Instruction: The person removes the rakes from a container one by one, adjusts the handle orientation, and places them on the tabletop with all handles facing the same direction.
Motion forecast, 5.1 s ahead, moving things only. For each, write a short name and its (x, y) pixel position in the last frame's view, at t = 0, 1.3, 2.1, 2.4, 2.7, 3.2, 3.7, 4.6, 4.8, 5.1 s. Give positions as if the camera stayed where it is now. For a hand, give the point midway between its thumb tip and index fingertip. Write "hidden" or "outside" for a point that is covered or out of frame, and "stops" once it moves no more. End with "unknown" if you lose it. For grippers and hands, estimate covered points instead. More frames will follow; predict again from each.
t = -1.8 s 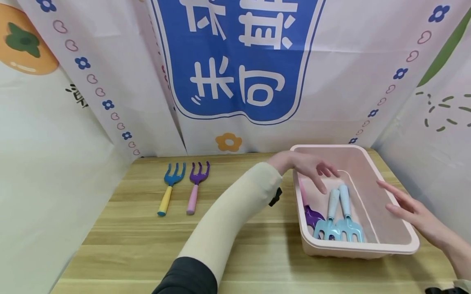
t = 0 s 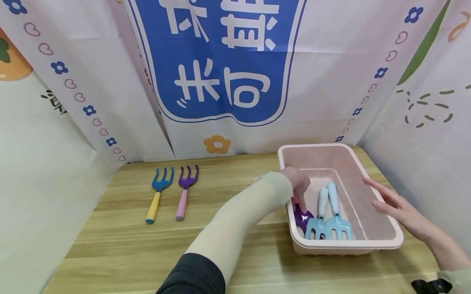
purple rake with pink handle: (297, 209) (297, 194) (288, 189) (284, 188) (287, 187) (274, 186) (257, 180) (229, 184) (226, 188) (221, 188)
left hand: (294, 205) (288, 187) (272, 182) (268, 182) (269, 181) (257, 184) (244, 182) (221, 188) (217, 192) (214, 193)

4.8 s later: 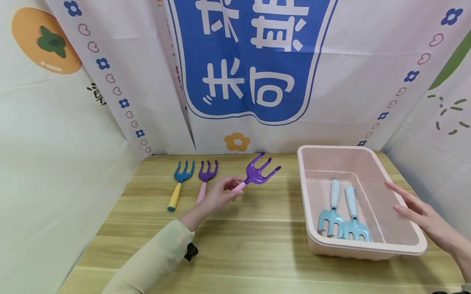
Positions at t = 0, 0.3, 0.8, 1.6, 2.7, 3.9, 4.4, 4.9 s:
purple rake with pink handle: (246, 182) (241, 182) (233, 183) (228, 184) (228, 185) (237, 177) stops
left hand: (237, 186) (233, 187) (227, 187) (222, 187) (223, 187) (282, 178) (310, 177) (332, 179)

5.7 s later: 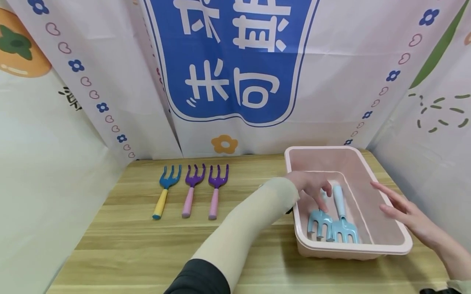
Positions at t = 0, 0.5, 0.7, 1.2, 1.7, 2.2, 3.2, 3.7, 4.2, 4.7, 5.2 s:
light blue rake: (322, 209) (322, 208) (319, 208) (309, 209) (305, 208) (306, 210) (307, 179) (290, 175) (262, 176) (251, 185) (244, 190)
left hand: (323, 204) (321, 210) (317, 209) (303, 209) (302, 206) (297, 203) (293, 179) (277, 179) (255, 178) (242, 188) (237, 194)

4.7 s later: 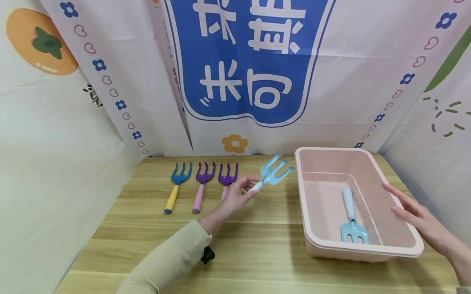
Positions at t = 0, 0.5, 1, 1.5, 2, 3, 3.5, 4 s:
light blue rake: (262, 182) (254, 187) stops
left hand: (252, 186) (247, 191) (245, 190) (245, 188) (246, 189) (248, 184) (264, 186) (284, 168)

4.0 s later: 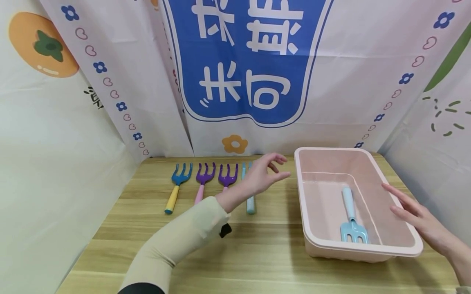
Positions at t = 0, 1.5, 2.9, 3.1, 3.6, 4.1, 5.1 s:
left hand: (283, 168) (341, 194) (347, 203) (347, 207) (341, 215) stops

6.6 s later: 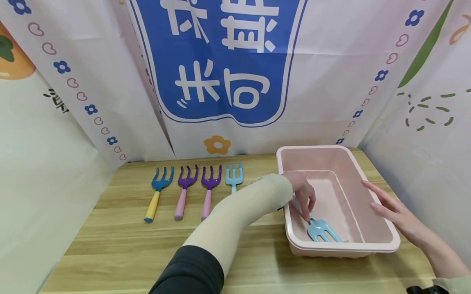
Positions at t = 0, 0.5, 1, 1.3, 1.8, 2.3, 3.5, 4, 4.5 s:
light blue rake: (310, 220) (309, 217) (310, 214) (313, 208) (316, 188) (293, 171) (243, 184) (246, 186) (253, 187)
left hand: (301, 215) (298, 214) (298, 208) (300, 203) (302, 186) (279, 174) (237, 187) (241, 191) (250, 191)

